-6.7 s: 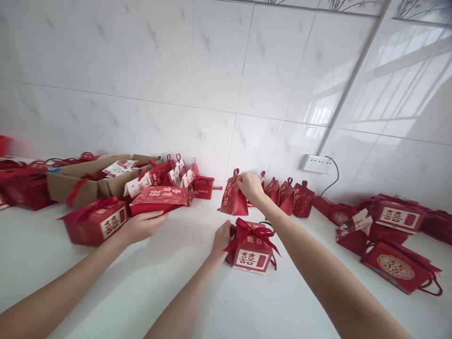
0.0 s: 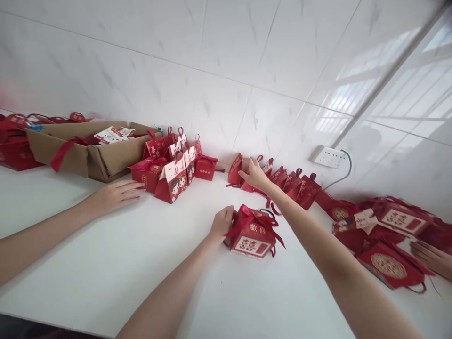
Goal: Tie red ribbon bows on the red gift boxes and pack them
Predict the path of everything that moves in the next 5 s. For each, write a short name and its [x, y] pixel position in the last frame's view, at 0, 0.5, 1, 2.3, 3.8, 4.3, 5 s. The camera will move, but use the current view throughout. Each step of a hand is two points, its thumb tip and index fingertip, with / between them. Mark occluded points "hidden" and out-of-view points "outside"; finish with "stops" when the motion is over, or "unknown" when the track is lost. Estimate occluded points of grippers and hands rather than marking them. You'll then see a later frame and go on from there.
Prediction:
red ribbon gift box with white label and gold characters: [252, 234] [258, 237] [274, 236] [273, 236] [311, 227] [290, 223] [286, 234]
left hand: [232, 205]/[235, 218] [180, 203]/[188, 207] [249, 211]/[256, 207] unknown
right hand: [240, 174]/[242, 160] [268, 266]/[271, 217] [273, 253]/[292, 216] [297, 234]/[292, 245] [325, 228]/[296, 228] [308, 250]/[304, 215] [279, 252]/[306, 220]

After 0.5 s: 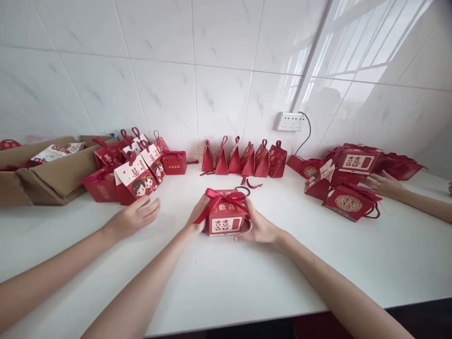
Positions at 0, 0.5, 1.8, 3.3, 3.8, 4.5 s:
red ribbon gift box with white label and gold characters: [227, 214] [237, 208] [234, 208] [266, 189] [246, 191] [242, 203]
left hand: [144, 204]/[153, 206] [205, 191]/[218, 187] unknown
right hand: [235, 236]/[236, 192] [243, 224]/[250, 185] [254, 200]/[255, 211] [278, 187]/[255, 194] [261, 211]/[260, 180] [245, 221]/[258, 184]

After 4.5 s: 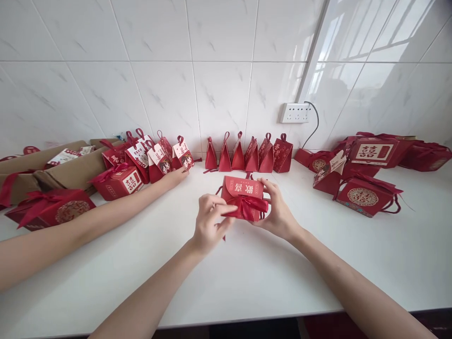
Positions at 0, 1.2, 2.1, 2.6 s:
red ribbon gift box with white label and gold characters: [243, 199] [300, 198] hidden hidden
left hand: [232, 210]/[236, 209] [327, 315]/[327, 258] unknown
right hand: [247, 218]/[259, 179] [332, 208]/[303, 202] unknown

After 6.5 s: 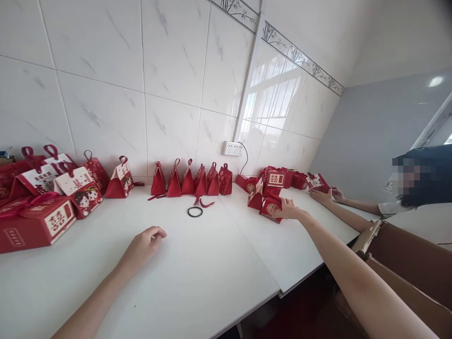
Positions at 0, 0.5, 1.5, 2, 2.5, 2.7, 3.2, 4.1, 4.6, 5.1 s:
red ribbon gift box with round gold emblem: [273, 208] [264, 213] [175, 248] [191, 226] stops
left hand: [160, 235]/[164, 239] [161, 233]/[164, 236] [170, 220]/[176, 229] [173, 213]/[173, 220] [183, 241]/[173, 248] [180, 251]/[172, 258] [179, 253]/[171, 256] [179, 217]/[175, 218] [180, 220]/[174, 228] [178, 219]/[171, 227]
right hand: [272, 212]/[279, 197] [264, 215]/[269, 200] [197, 225]/[191, 217] [200, 224]/[198, 210] [202, 220]/[200, 211] [202, 220]/[200, 211] [202, 219]/[201, 210] [203, 223]/[199, 211] [206, 215]/[206, 207] [203, 217]/[211, 212]

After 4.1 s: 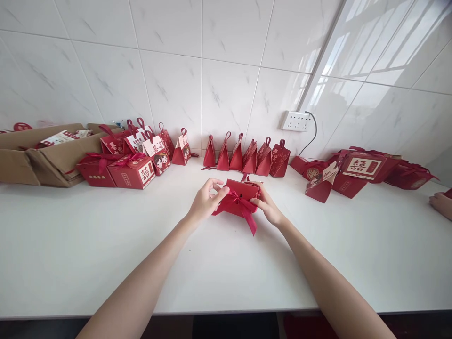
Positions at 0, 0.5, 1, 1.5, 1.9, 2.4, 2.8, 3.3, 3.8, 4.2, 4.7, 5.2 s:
red ribbon gift box with round gold emblem: [239, 198] [239, 197] [239, 197] [236, 195] [236, 195] [235, 194] [236, 194] [234, 193] [234, 193] [236, 194] [236, 193] [248, 181]
left hand: [228, 187]/[223, 188] [228, 190]/[221, 196] [226, 189]/[219, 195] [225, 189]/[219, 197] [224, 190]/[218, 200] [223, 191]/[220, 198] [223, 191]/[221, 196] [220, 192]/[219, 194] [220, 190]/[218, 193] [220, 188]/[219, 192] [240, 208]/[239, 211] [204, 180]/[203, 186]
right hand: [250, 198]/[247, 186] [255, 191]/[255, 183] [252, 192]/[260, 189] [248, 191]/[255, 202] [247, 193]/[255, 201] [249, 189]/[254, 198] [248, 189]/[256, 199] [248, 188]/[255, 198] [248, 189]/[256, 197] [238, 213]/[250, 174] [237, 211]/[248, 175] [263, 180]/[251, 182]

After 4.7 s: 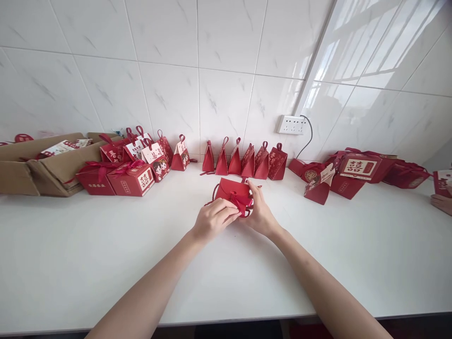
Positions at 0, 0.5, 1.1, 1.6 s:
red ribbon gift box with round gold emblem: [234, 198] [246, 186] [284, 211] hidden
left hand: [239, 213]/[238, 216] [202, 186]/[201, 192] [226, 208]/[223, 210] outside
right hand: [235, 215]/[246, 180] [260, 184]/[249, 187] [293, 244]/[308, 199] unknown

